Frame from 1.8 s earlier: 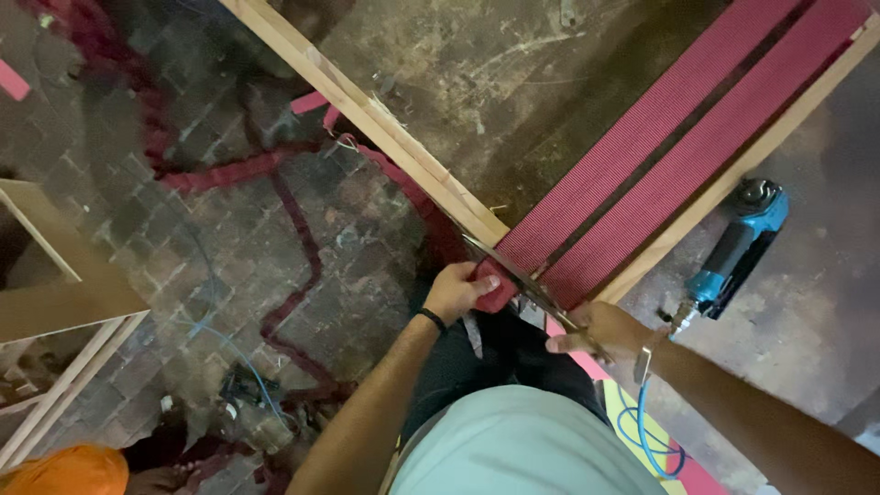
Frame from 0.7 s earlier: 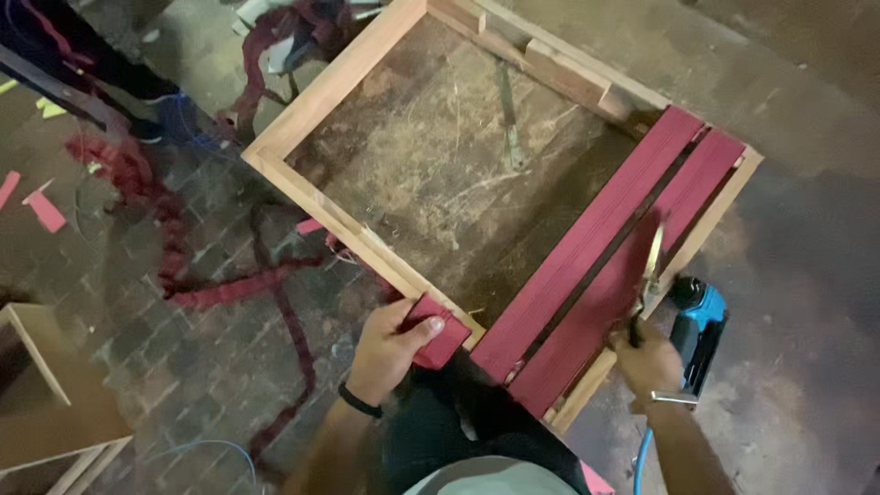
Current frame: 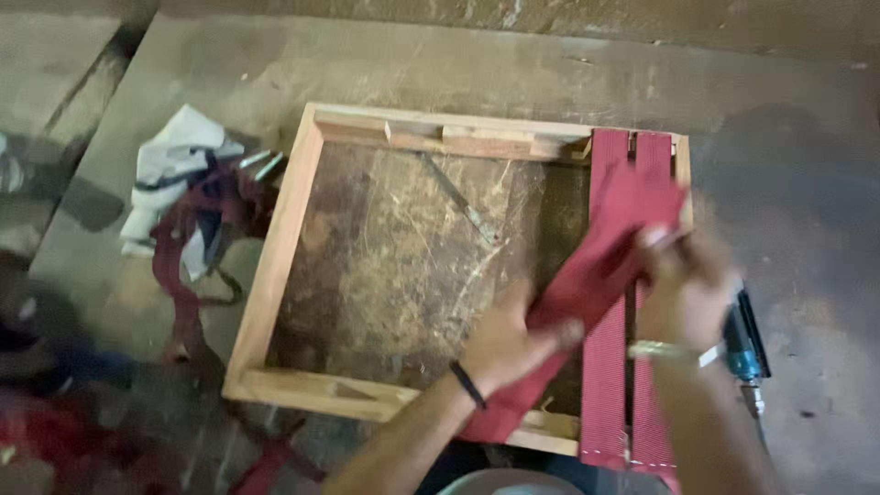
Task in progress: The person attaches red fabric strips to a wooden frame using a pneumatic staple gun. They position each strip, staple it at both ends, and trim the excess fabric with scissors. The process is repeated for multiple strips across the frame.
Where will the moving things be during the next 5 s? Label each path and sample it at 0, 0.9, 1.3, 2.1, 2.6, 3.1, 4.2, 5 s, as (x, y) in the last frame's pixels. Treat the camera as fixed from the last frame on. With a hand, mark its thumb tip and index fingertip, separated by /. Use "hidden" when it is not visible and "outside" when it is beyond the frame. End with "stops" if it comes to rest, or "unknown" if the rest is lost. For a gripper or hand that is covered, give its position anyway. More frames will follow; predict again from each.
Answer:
blue pneumatic staple gun: (744, 337) (744, 337) (744, 337) (746, 306) (779, 282) (616, 87) (605, 93) (525, 165)
red fabric strip: (577, 296) (549, 247) (551, 231) (553, 233) (559, 235) (554, 235) (554, 240) (556, 203)
left hand: (572, 338)/(544, 308) (541, 154)/(537, 143) (556, 149)/(556, 128) (564, 118)/(555, 116) (571, 118)/(560, 119) (567, 118)/(558, 117) (562, 122)/(560, 116) (495, 207)/(481, 181)
right hand: (661, 228)/(650, 236) (568, 158)/(567, 161) (574, 145)/(577, 126) (754, 311)/(778, 322) (758, 291)/(788, 281) (601, 122)/(604, 129) (598, 127)/(599, 129) (541, 194)/(522, 183)

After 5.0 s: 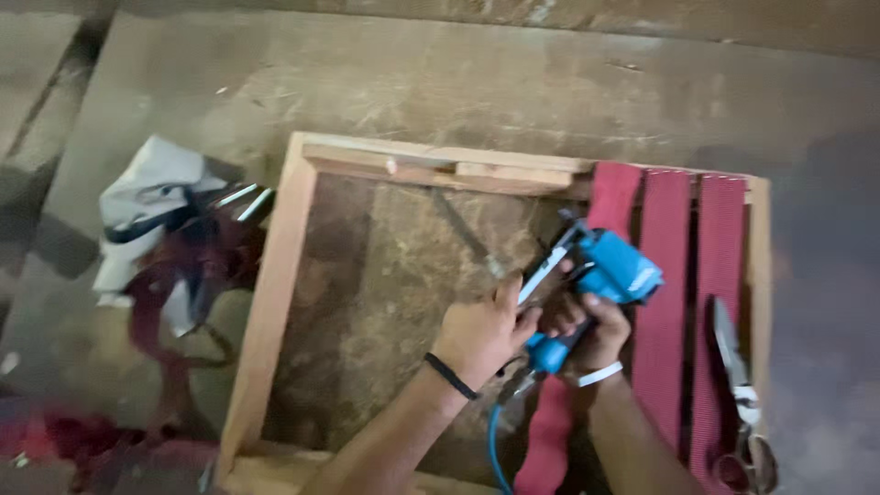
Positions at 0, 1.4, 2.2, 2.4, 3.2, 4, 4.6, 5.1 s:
blue pneumatic staple gun: (588, 292) (500, 398) (576, 403) (587, 398) (660, 365) (706, 212) (676, 195) (659, 196)
red fabric strip: (564, 378) (564, 378) (564, 378) (564, 378) (564, 378) (599, 308) (594, 307) (597, 315)
silver strip of staples: (254, 205) (294, 235) (571, 393) hidden hidden hidden hidden hidden
left hand: (538, 317)/(519, 277) (286, 256)/(290, 239) (562, 404)/(564, 390) (586, 418)/(589, 401) (572, 318)/(595, 354) (611, 167)/(611, 163) (606, 171)/(605, 166) (594, 170)/(598, 163)
right hand: (597, 299)/(569, 272) (556, 401)/(527, 381) (614, 405)/(590, 424) (617, 402)/(589, 387) (660, 374)/(633, 329) (682, 219)/(687, 228) (655, 204)/(654, 206) (639, 203)/(641, 207)

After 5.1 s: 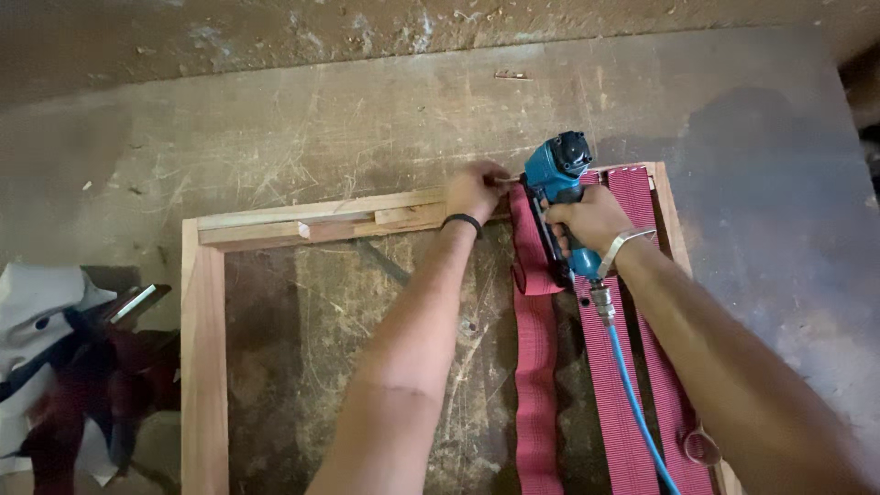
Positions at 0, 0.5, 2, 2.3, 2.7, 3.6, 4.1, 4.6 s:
blue pneumatic staple gun: (562, 203) (558, 198) (653, 229) (653, 229) (653, 229) hidden hidden hidden
red fabric strip: (535, 330) (540, 333) (608, 482) outside outside outside outside (552, 396)
left hand: (502, 184)/(504, 176) (466, 166)/(466, 159) (609, 465)/(630, 469) outside outside outside outside (561, 488)/outside
right hand: (546, 214)/(549, 217) (546, 214)/(554, 224) outside outside outside/(610, 468) outside/(606, 457) outside/(621, 489) outside/(622, 486)

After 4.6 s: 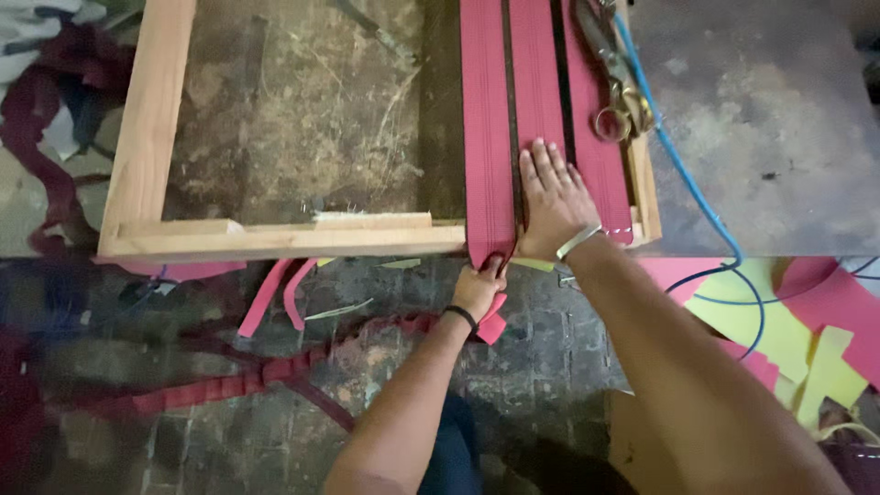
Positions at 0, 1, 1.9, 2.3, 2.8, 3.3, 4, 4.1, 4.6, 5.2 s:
metal scissors with brass handles: (613, 76) (613, 76) (613, 76) (613, 76) (613, 76) (613, 76) (613, 76) (613, 76) (637, 71) (637, 101)
blue pneumatic staple gun: hidden outside (615, 280) (596, 297) (566, 289) (552, 284) outside (593, 5) (660, 24) (660, 24)
red fabric strip: (487, 124) (493, 144) (521, 147) (524, 147) (523, 152) (524, 151) (496, 82) (500, 91) (505, 90) (504, 106)
left hand: (500, 262)/(504, 277) (509, 308)/(508, 307) (533, 300)/(528, 308) (537, 291)/(536, 305) (534, 292)/(534, 300) (534, 316)/(533, 312) (514, 278)/(519, 278) (511, 277)/(515, 278) (519, 268)/(519, 270) (516, 268)/(514, 276)
right hand: (515, 235)/(531, 152) (577, 7)/outside (585, 290)/(597, 289) (563, 305)/(575, 315) (531, 297)/(542, 294) (527, 291)/(540, 286) (598, 30)/outside (586, 33)/outside (629, 143)/(633, 120) (624, 159)/(633, 154)

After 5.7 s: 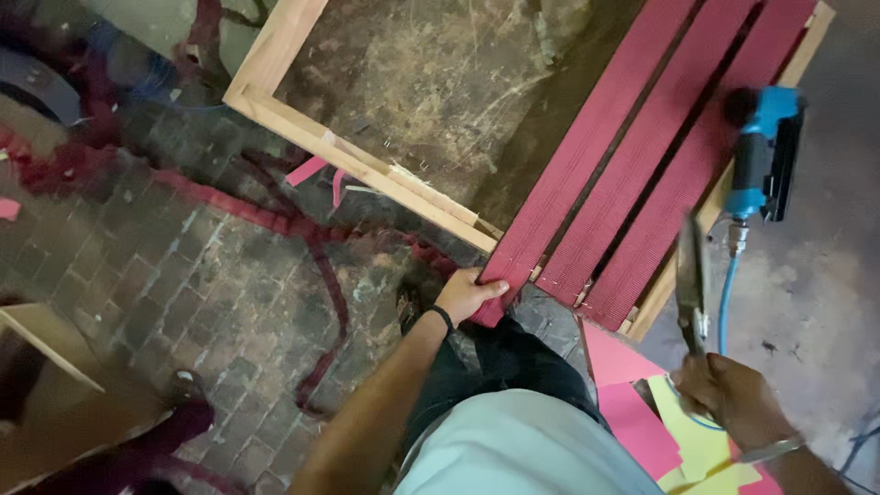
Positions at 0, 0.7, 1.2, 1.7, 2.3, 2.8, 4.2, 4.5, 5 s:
metal scissors with brass handles: (693, 309) (555, 295) (543, 290) (539, 287) (674, 175) (694, 119) hidden hidden (672, 150)
blue pneumatic staple gun: (760, 151) (760, 151) (760, 151) (760, 151) (760, 151) (760, 151) (760, 151) (760, 151) (850, 79)
red fabric strip: (588, 135) (592, 126) (591, 125) (588, 124) (621, 126) stops
red fabric strip: hidden hidden hidden hidden (466, 243) outside outside (583, 2) (585, 34)
left hand: (505, 287)/(504, 279) (506, 285)/(507, 282) (504, 285)/(505, 282) (498, 287)/(499, 284) (471, 216)/(476, 212) outside outside outside outside
right hand: (673, 369)/(681, 383) (592, 341)/(613, 334) (569, 332)/(590, 330) (563, 327)/(584, 326) (646, 219)/(656, 236) (654, 180)/(672, 167) outside outside (795, 154)/(877, 152)

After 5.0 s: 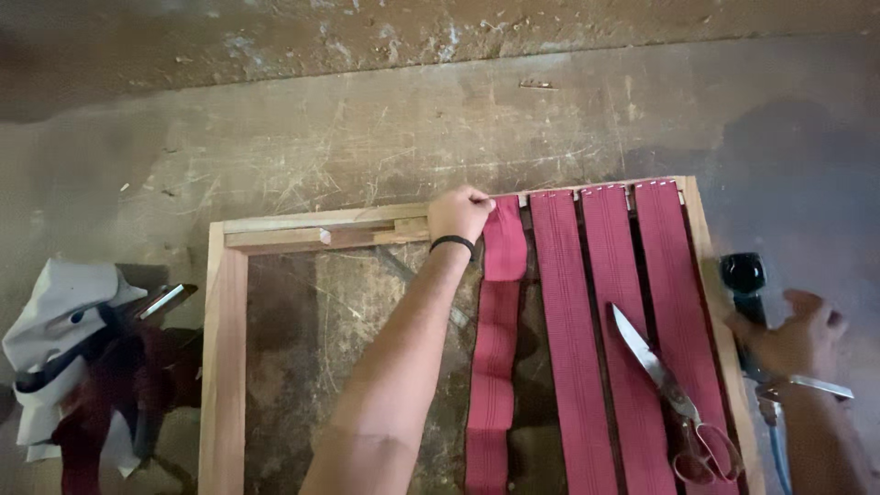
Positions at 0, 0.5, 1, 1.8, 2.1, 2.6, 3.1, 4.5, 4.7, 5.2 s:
blue pneumatic staple gun: (751, 313) (757, 272) (538, 222) (524, 218) (516, 219) (513, 220) (581, 218) (617, 272) stops
red fabric strip: (495, 341) (491, 341) (483, 342) (478, 349) (480, 349) (480, 353) (480, 353) (514, 439) outside outside
left hand: (490, 202)/(482, 200) (490, 203)/(481, 200) (488, 203)/(479, 199) (482, 208)/(464, 203) (471, 205)/(457, 197) (442, 184)/(444, 189) (444, 201)/(440, 198) (534, 413)/(544, 393) (547, 480)/(563, 467) (527, 467)/(545, 484)
right hand: (726, 319)/(789, 297) (722, 290)/(741, 273) (520, 235)/(529, 246) (506, 235)/(514, 245) (496, 236)/(506, 246) (491, 234)/(502, 243) (552, 236)/(576, 221) outside outside outside

